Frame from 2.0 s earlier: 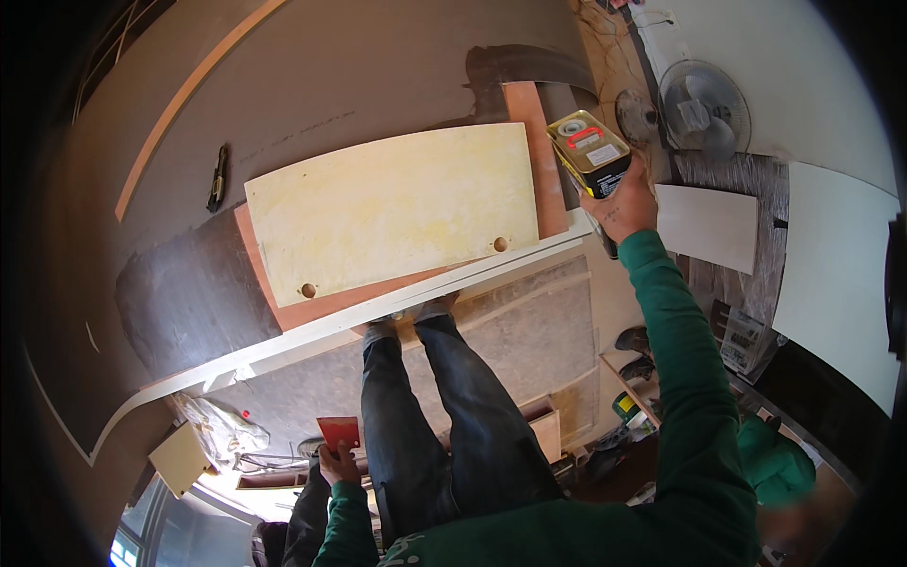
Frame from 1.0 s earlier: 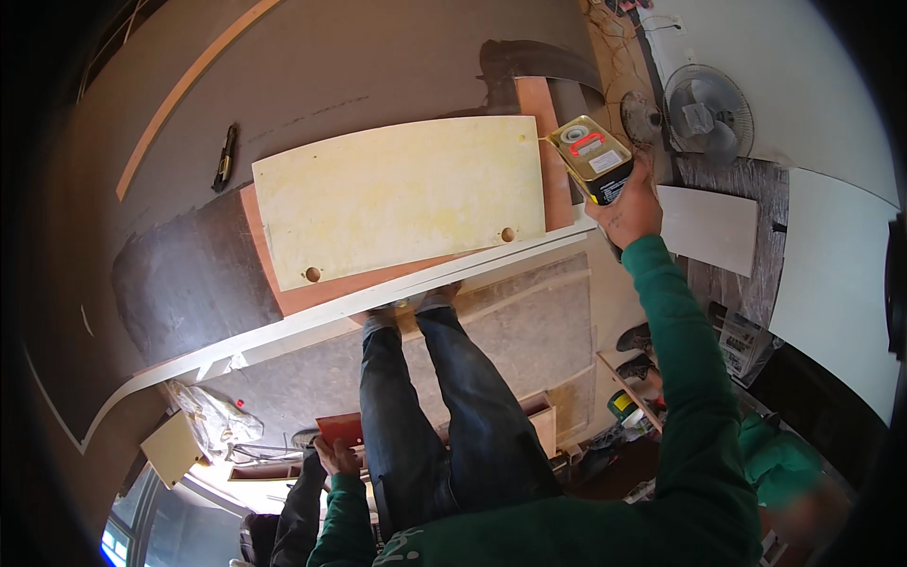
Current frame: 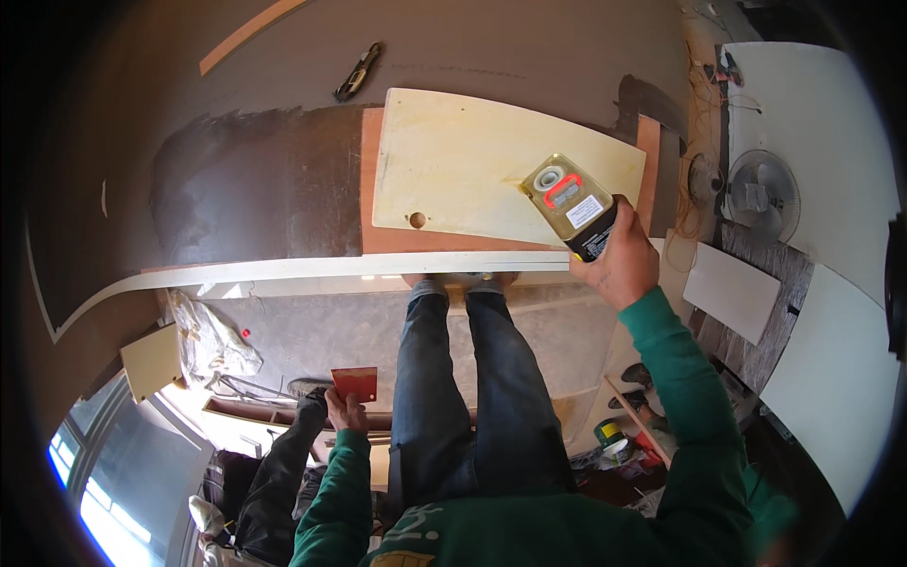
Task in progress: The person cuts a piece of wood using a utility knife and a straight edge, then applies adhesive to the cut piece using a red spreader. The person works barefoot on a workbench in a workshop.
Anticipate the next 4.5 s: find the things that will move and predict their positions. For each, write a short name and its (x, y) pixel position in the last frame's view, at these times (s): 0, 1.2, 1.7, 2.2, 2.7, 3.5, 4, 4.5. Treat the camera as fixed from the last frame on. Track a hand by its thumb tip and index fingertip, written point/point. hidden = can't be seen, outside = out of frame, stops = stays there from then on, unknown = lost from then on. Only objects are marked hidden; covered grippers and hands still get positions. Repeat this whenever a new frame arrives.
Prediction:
black and gold adhesive can: (571, 207) (577, 261) (502, 195) (478, 137) (473, 142) (554, 175) (604, 54) (571, 23)
red plastic spreader: (354, 384) (353, 321) (341, 319) (311, 341) (294, 300) (421, 125) (379, 195) (422, 172)
left hand: (349, 395)/(343, 391) (344, 333)/(339, 326) (331, 329)/(327, 323) (304, 351)/(301, 345) (276, 305)/(288, 306) (396, 110)/(410, 141) (378, 199)/(379, 209) (417, 181)/(418, 191)
right hand: (580, 252)/(617, 196) (587, 302)/(626, 257) (493, 244)/(535, 170) (424, 187)/(456, 115) (426, 190)/(454, 119) (530, 214)/(587, 146) (603, 45)/(642, 42) (554, 21)/(596, 22)

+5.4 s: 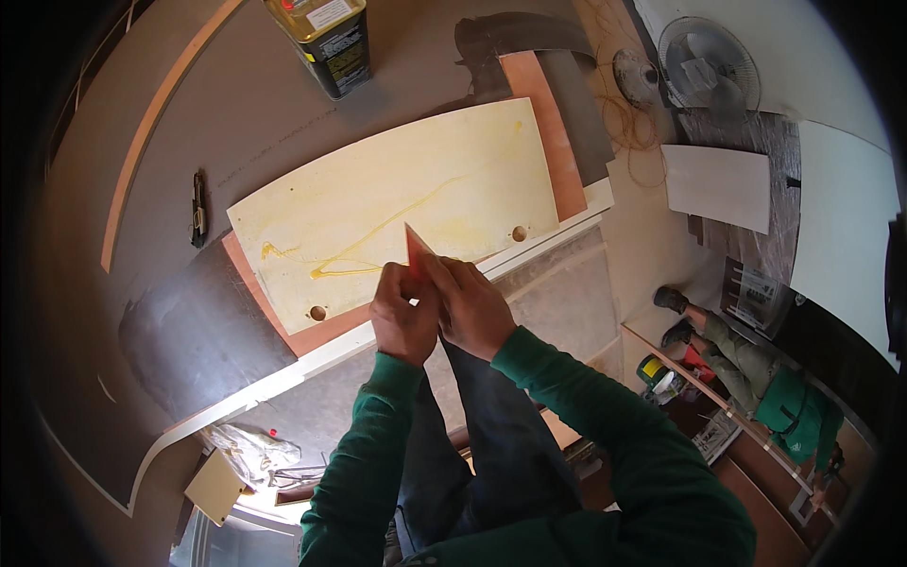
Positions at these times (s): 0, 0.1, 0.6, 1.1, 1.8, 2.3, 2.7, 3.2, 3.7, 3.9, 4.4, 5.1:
red plastic spreader: (418, 251) (470, 246) (567, 120) (548, 143) (566, 252) (497, 118) (541, 209) (312, 224) (554, 213) (529, 206) (418, 278) (474, 191)
left hand: (431, 277)/(418, 284) (484, 271)/(476, 260) (316, 316)/(282, 303) (326, 323)/(293, 301) (323, 328)/(290, 302) (319, 334)/(287, 300) (318, 343)/(289, 306) (317, 347)/(282, 309) (314, 345)/(278, 309) (313, 346)/(279, 306) (299, 351)/(269, 309) (302, 349)/(273, 304)
right hand: (439, 298)/(431, 254) (486, 272)/(483, 237) (571, 135)/(569, 128) (561, 159)/(554, 147) (587, 259)/(575, 240) (528, 137)/(512, 120) (549, 226)/(543, 212) (328, 235)/(331, 230) (574, 217)/(558, 203) (530, 222)/(531, 212) (411, 302)/(412, 271) (474, 209)/(472, 190)

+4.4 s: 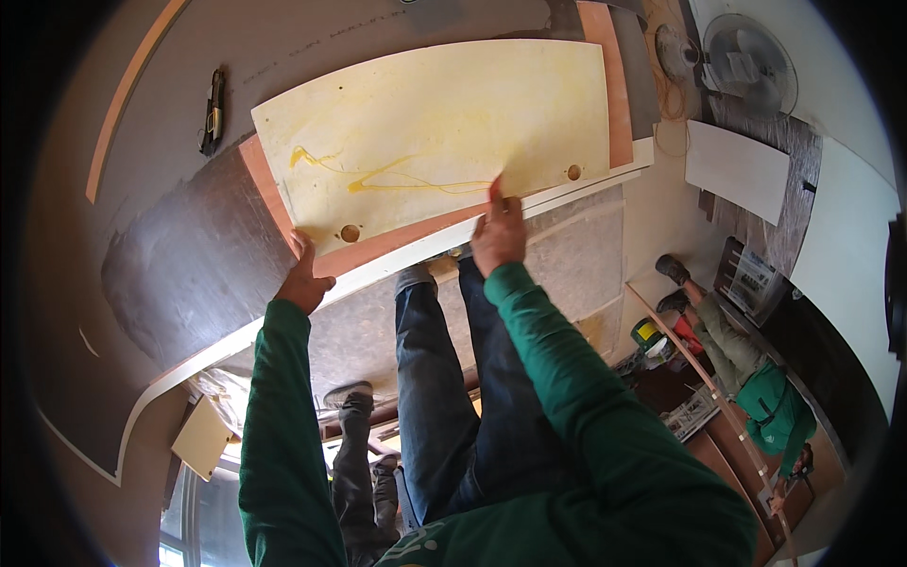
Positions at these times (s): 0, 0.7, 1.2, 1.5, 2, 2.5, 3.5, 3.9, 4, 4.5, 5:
red plastic spreader: (496, 189) (561, 105) (571, 123) (386, 178) (228, 166) (258, 222) (229, 175) (272, 272) (260, 245) (292, 312) (304, 323)
left hand: (334, 278)/(294, 229) (340, 275)/(300, 222) (315, 291)/(285, 259) (355, 351)/(331, 331) (343, 379)/(345, 375) (348, 403)/(348, 400) (355, 405)/(355, 403) (366, 408)/(367, 405) (368, 409)/(371, 405) (387, 419)/(391, 417) (404, 425)/(407, 422)
right hand: (484, 216)/(490, 180) (559, 123)/(558, 104) (540, 138)/(540, 132) (375, 198)/(389, 179) (242, 171)/(241, 163) (268, 229)/(270, 221) (242, 182)/(243, 175) (283, 269)/(278, 262) (275, 251)/(268, 243) (310, 314)/(296, 308) (315, 312)/(298, 323)

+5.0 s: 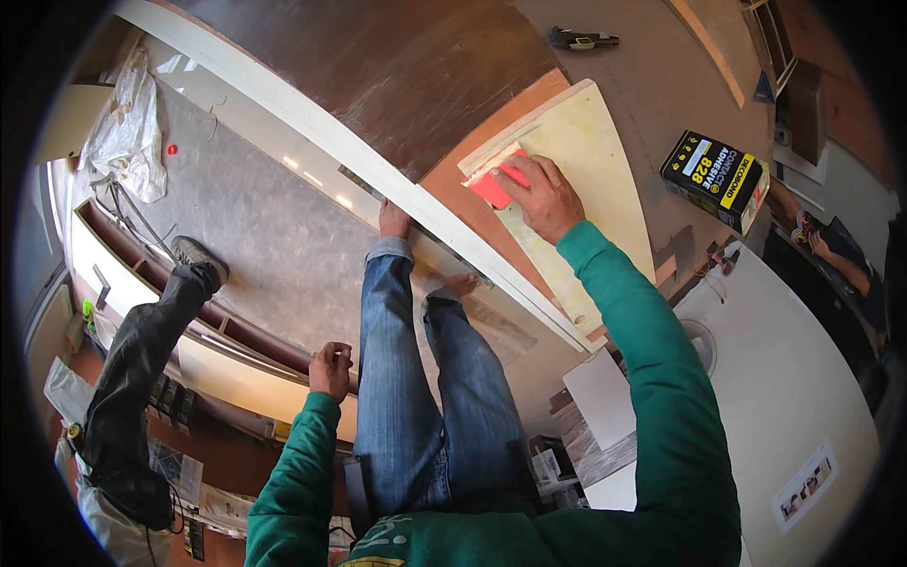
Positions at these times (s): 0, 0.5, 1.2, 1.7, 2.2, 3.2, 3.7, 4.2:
red plastic spreader: (497, 180) (529, 161) (496, 189) (566, 243) (511, 218) (531, 250) (536, 278) (541, 280)
left hand: (345, 351)/(346, 351) (351, 357)/(351, 358) (354, 361)/(354, 361) (374, 373)/(374, 372) (448, 367)/(444, 355) (442, 356)/(444, 347) (455, 373)/(458, 367) (488, 387)/(489, 382)
right hand: (528, 194)/(501, 174) (547, 176)/(532, 154) (518, 198)/(496, 182) (587, 246)/(569, 232) (537, 224)/(514, 215) (546, 268)/(545, 248) (555, 283)/(540, 270) (567, 281)/(545, 276)

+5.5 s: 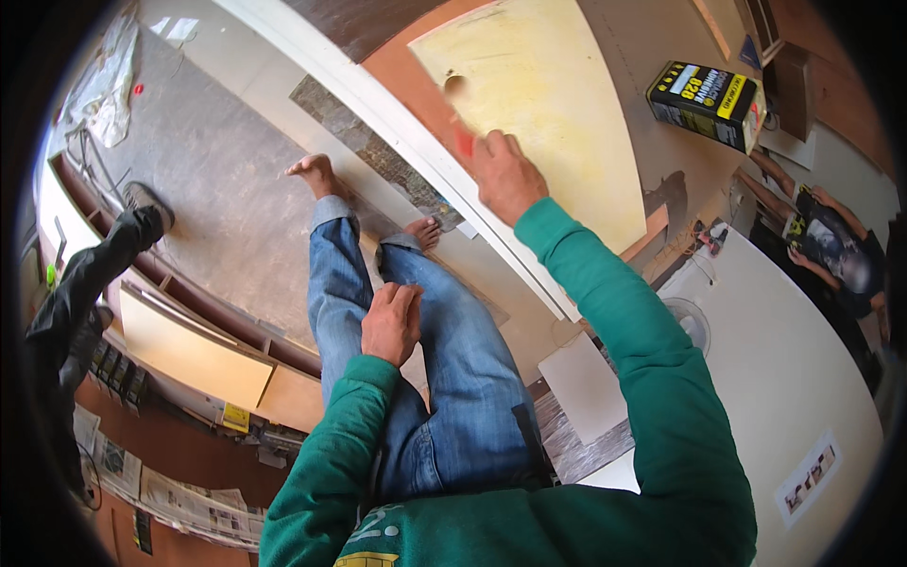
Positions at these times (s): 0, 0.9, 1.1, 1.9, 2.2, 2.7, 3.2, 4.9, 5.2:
red plastic spreader: (463, 142) (623, 242) (578, 112) outside outside outside (641, 296) (556, 411) (576, 406)
left hand: (415, 299)/(417, 292) (423, 300)/(424, 286) (397, 277)/(396, 259) (334, 172)/(338, 151) (360, 167)/(365, 163) (420, 226)/(419, 219) (489, 312)/(490, 308) (642, 271)/(657, 237) (660, 279)/(663, 229)
right hand: (489, 163)/(484, 151) (619, 240)/(620, 237) (566, 118)/(566, 117) (411, 34)/(405, 24) outside outside (620, 283)/(619, 274) (547, 422)/(543, 412) (562, 412)/(561, 411)

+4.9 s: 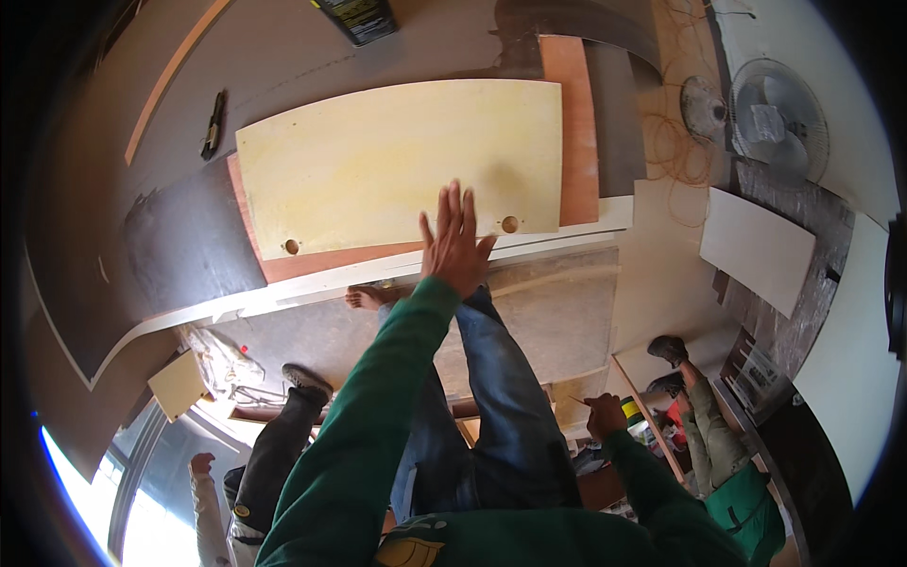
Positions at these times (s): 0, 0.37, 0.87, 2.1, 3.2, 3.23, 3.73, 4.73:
black and gold adhesive can: (356, 18) (356, 18) (356, 18) (316, 26) (267, 346) (264, 342) (244, 307) (244, 307)
red plastic spreader: (584, 403) (588, 392) (585, 158) outside (256, 347) (252, 342) (234, 312) (234, 312)
left hand: (492, 243)/(467, 198) (533, 219)/(482, 168) (357, 389)/(354, 387) (405, 483)/(412, 486) (314, 464)/(326, 459) (314, 463)/(326, 458) (278, 443)/(293, 426) (258, 402)/(305, 384)
right hand: (593, 412)/(587, 402) (592, 402)/(597, 398) (611, 176)/(608, 160) (233, 87)/(285, 27) (256, 379)/(239, 359) (253, 374)/(236, 354) (240, 370)/(237, 346) (291, 373)/(319, 345)

